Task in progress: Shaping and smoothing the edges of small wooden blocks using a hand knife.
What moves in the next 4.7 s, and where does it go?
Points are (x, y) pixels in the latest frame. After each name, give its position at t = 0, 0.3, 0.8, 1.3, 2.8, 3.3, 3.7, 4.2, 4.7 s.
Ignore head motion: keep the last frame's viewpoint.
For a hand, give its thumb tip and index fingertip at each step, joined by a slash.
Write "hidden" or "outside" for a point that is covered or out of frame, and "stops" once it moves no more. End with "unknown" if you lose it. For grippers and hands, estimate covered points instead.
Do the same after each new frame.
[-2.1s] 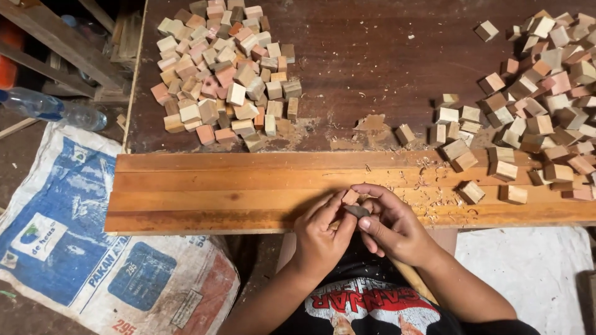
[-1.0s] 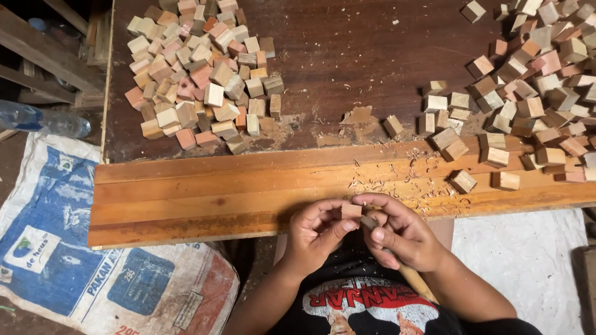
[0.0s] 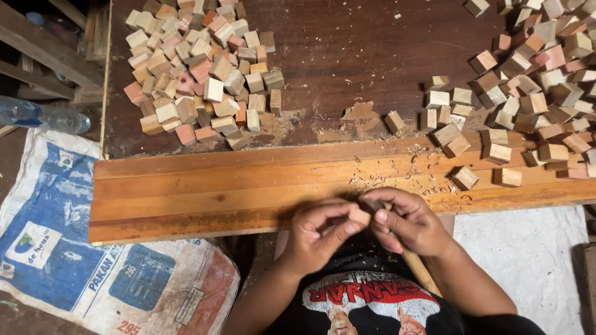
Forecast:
long wooden-handled knife: (404, 251) (398, 254) (396, 267) (397, 263) (402, 261) (415, 255) (403, 258) (397, 266) (398, 258)
small pinkish wooden block: (359, 217) (347, 205) (347, 221) (348, 220) (355, 224) (346, 220) (345, 212) stops
left hand: (356, 230)/(354, 210) (358, 224)/(345, 194) (356, 240)/(341, 214) (360, 238)/(341, 217) (354, 229)/(351, 215) (348, 230)/(352, 206) (353, 217)/(347, 198) (343, 218)/(345, 193) (349, 217)/(346, 194)
right hand: (379, 222)/(362, 201) (375, 225)/(360, 206) (370, 245)/(349, 208) (372, 239)/(355, 214) (379, 236)/(365, 219) (395, 220)/(383, 211) (379, 227)/(362, 198) (365, 235)/(351, 205) (371, 224)/(354, 204)

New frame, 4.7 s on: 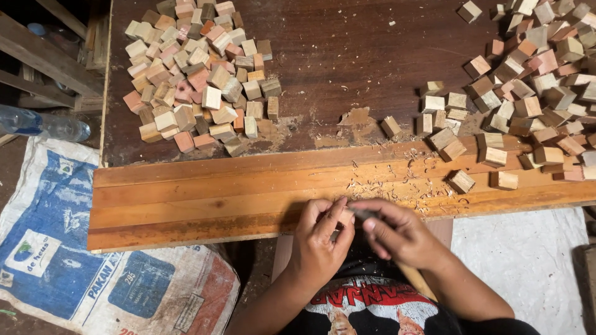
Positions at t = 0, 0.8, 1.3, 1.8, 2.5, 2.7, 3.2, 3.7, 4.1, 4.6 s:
long wooden-handled knife: (397, 260) (396, 265) (399, 263) (394, 271) (395, 273) (399, 270) (395, 264) (393, 264) (393, 266) (397, 256)
small pinkish wooden block: (345, 216) (348, 227) (350, 217) (349, 221) (349, 221) (351, 231) (348, 224) (344, 213) (341, 226) (351, 241)
left hand: (347, 219)/(344, 196) (349, 237)/(338, 221) (355, 233)/(343, 209) (350, 237)/(344, 216) (347, 234)/(343, 212) (353, 239)/(347, 222) (349, 233)/(343, 213) (348, 223)/(345, 201) (346, 237)/(338, 215) (354, 257)/(346, 237)
right hand: (369, 226)/(352, 206) (370, 240)/(351, 222) (377, 239)/(358, 203) (366, 245)/(351, 212) (366, 247)/(351, 213) (370, 240)/(353, 221) (368, 234)/(352, 215) (365, 235)/(350, 209) (366, 239)/(347, 220) (372, 225)/(357, 207)

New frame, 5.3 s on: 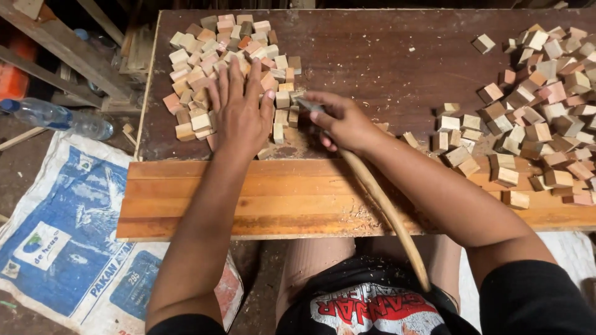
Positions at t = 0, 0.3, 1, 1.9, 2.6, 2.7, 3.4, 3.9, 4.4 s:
long wooden-handled knife: (374, 189) (480, 192) (436, 262) (409, 268) (408, 271) (406, 269) (411, 274) stops
small tan wooden block: (409, 140) (409, 140) (374, 191) (368, 208) (367, 213) (366, 212) (367, 222) (369, 229) (360, 228)
left hand: (270, 92)/(255, 59) (374, 129)/(377, 108) (380, 205)/(375, 183) (367, 224)/(359, 214) (367, 222)/(359, 215) (366, 222)/(358, 215) (367, 235)/(363, 215) (367, 242)/(364, 225) (370, 247)/(356, 216)
right hand: (314, 116)/(305, 95) (461, 107)/(452, 80) (422, 218)/(407, 196) (378, 234)/(370, 201) (378, 238)/(366, 205) (378, 235)/(366, 205) (388, 246)/(368, 216) (388, 239)/(373, 219) (394, 243)/(375, 214)

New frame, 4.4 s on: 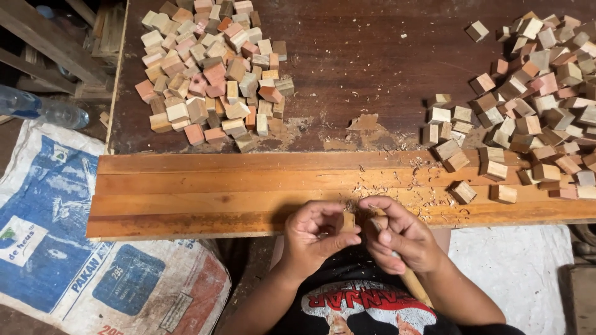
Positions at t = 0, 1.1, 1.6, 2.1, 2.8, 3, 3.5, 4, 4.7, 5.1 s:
long wooden-handled knife: (400, 265) (397, 274) (401, 270) (396, 272) (396, 267) (397, 267) (400, 266) (390, 272) (403, 263) (394, 272)
small tan wooden block: (346, 222) (350, 227) (353, 218) (350, 221) (348, 224) (350, 235) (344, 216) (347, 213) (346, 216) (351, 219)
left hand: (357, 242)/(343, 210) (358, 247)/(343, 223) (349, 224)/(349, 208) (348, 233)/(344, 217) (349, 230)/(345, 216) (351, 240)/(355, 231) (352, 227)/(348, 208) (348, 221)/(342, 204) (349, 225)/(350, 205) (350, 234)/(347, 211)
right hand: (381, 238)/(362, 208) (369, 248)/(353, 223) (377, 239)/(358, 208) (370, 242)/(355, 217) (372, 237)/(356, 218) (376, 234)/(359, 217) (378, 235)/(359, 213) (362, 239)/(351, 206) (382, 233)/(363, 205) (369, 244)/(352, 215)

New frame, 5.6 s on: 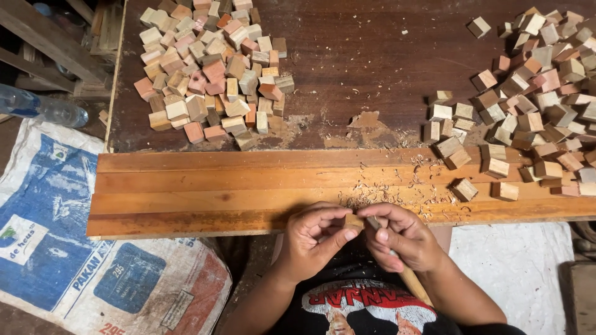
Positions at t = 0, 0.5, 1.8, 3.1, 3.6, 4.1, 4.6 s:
left hand: (353, 234)/(351, 213) (352, 237)/(351, 219) (344, 230)/(342, 209) (339, 225)/(347, 205) (351, 230)/(345, 210) (352, 235)/(346, 214) (352, 239)/(349, 217)
right hand: (379, 235)/(360, 214) (375, 230)/(359, 211) (376, 240)/(358, 206) (392, 229)/(379, 200) (369, 240)/(352, 212) (382, 244)/(363, 212) (380, 244)/(364, 215)

